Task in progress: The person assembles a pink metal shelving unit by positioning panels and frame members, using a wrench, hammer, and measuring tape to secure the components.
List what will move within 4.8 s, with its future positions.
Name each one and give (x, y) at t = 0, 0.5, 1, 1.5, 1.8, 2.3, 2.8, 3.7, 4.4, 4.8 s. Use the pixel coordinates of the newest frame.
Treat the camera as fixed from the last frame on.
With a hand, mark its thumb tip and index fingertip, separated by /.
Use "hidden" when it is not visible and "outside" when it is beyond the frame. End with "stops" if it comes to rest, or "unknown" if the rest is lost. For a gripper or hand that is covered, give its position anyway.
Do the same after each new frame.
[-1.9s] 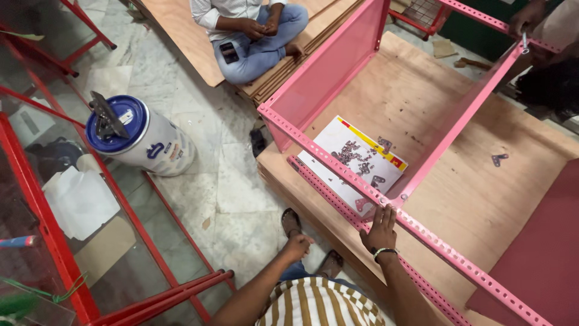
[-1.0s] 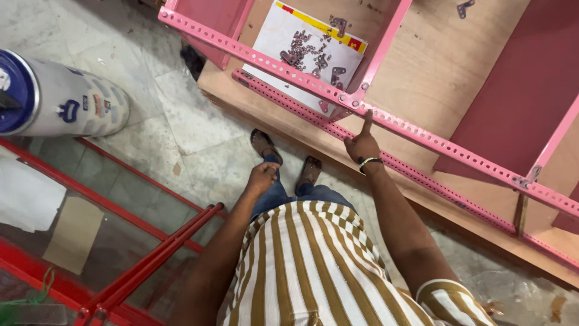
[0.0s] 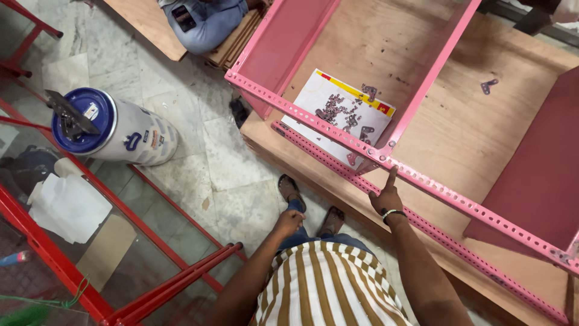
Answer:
left hand: (303, 214)/(306, 216) (306, 216)/(307, 219) (307, 215)/(307, 220) (307, 208)/(304, 222) (309, 210)/(304, 224) (312, 210)/(306, 225) (311, 207)/(307, 220) (309, 205)/(305, 218) (323, 207)/(319, 219) (320, 211)/(318, 219)
right hand: (370, 193)/(401, 167) (372, 195)/(401, 168) (371, 195)/(399, 168) (369, 194)/(397, 167) (369, 186)/(392, 166) (379, 161)/(389, 147) (384, 168)/(386, 163) (380, 168)/(396, 149) (380, 173)/(389, 149) (384, 169)/(395, 149)

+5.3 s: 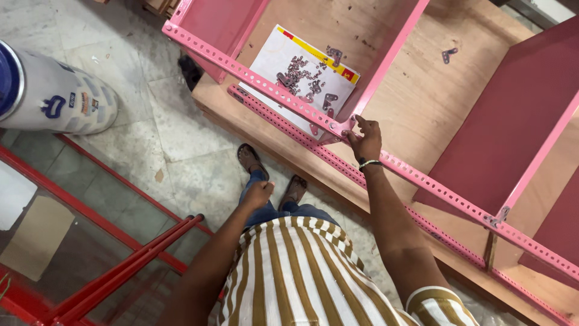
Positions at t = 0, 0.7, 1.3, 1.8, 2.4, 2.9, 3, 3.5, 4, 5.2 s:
left hand: (274, 182)/(271, 194) (272, 180)/(269, 192) (273, 179)/(270, 191) (274, 179)/(271, 191) (272, 181)/(272, 188) (285, 174)/(287, 179) (298, 167)/(298, 176) outside outside (290, 173)/(285, 173)
right hand: (344, 132)/(356, 116) (362, 129)/(361, 117) (338, 145)/(341, 129) (345, 140)/(351, 132) (345, 145)/(363, 124) (344, 146)/(362, 123) (344, 146)/(363, 124) stops

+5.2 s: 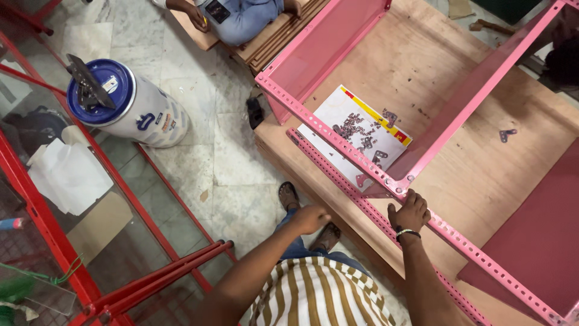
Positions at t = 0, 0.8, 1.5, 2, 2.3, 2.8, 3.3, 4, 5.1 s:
pink metal shelving unit: (459, 120) (452, 119) (417, 87) (482, 113) (508, 129) (514, 135) (511, 140) (435, 110) (439, 113)
left hand: (329, 218)/(325, 217) (316, 184)/(310, 194) (322, 124)/(313, 128) (315, 126)/(308, 131) (319, 125)/(308, 133) (319, 124)/(309, 132) (319, 118)/(309, 127) (310, 123)/(304, 130) (308, 123)/(302, 131)
right hand: (390, 205)/(411, 189) (395, 192)/(415, 189) (402, 202)/(417, 215) (409, 196)/(413, 209) (410, 196)/(414, 208) (412, 197)/(415, 208) (408, 194)/(415, 205) (399, 206)/(405, 221) (399, 206)/(400, 224)

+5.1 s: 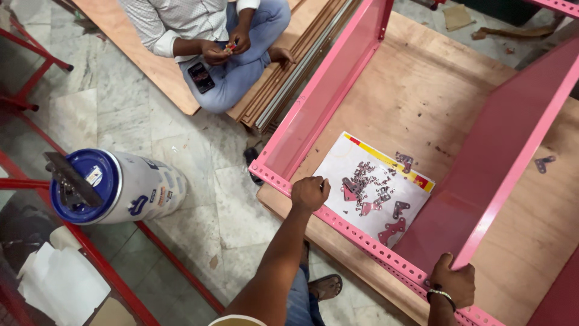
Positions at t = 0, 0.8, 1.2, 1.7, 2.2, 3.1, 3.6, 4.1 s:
pink metal shelving unit: (493, 172) (496, 185) (492, 182) (485, 211) stops
pink triangular corner plate: (349, 193) (349, 193) (349, 193) (349, 193) (349, 193) (349, 193) (349, 193) (413, 184)
left hand: (327, 180)/(320, 188) (314, 180)/(307, 186) (313, 181)/(309, 186) (324, 163)/(323, 175) (342, 238)/(343, 242) (335, 265)/(335, 272) (353, 229)/(350, 227) (412, 181)/(402, 183)
right hand: (448, 256)/(454, 275) (435, 251)/(441, 265) (427, 253)/(448, 264) outside (362, 293)/(364, 289) (445, 288)/(457, 285) (460, 280)/(510, 286) (457, 272)/(515, 290)

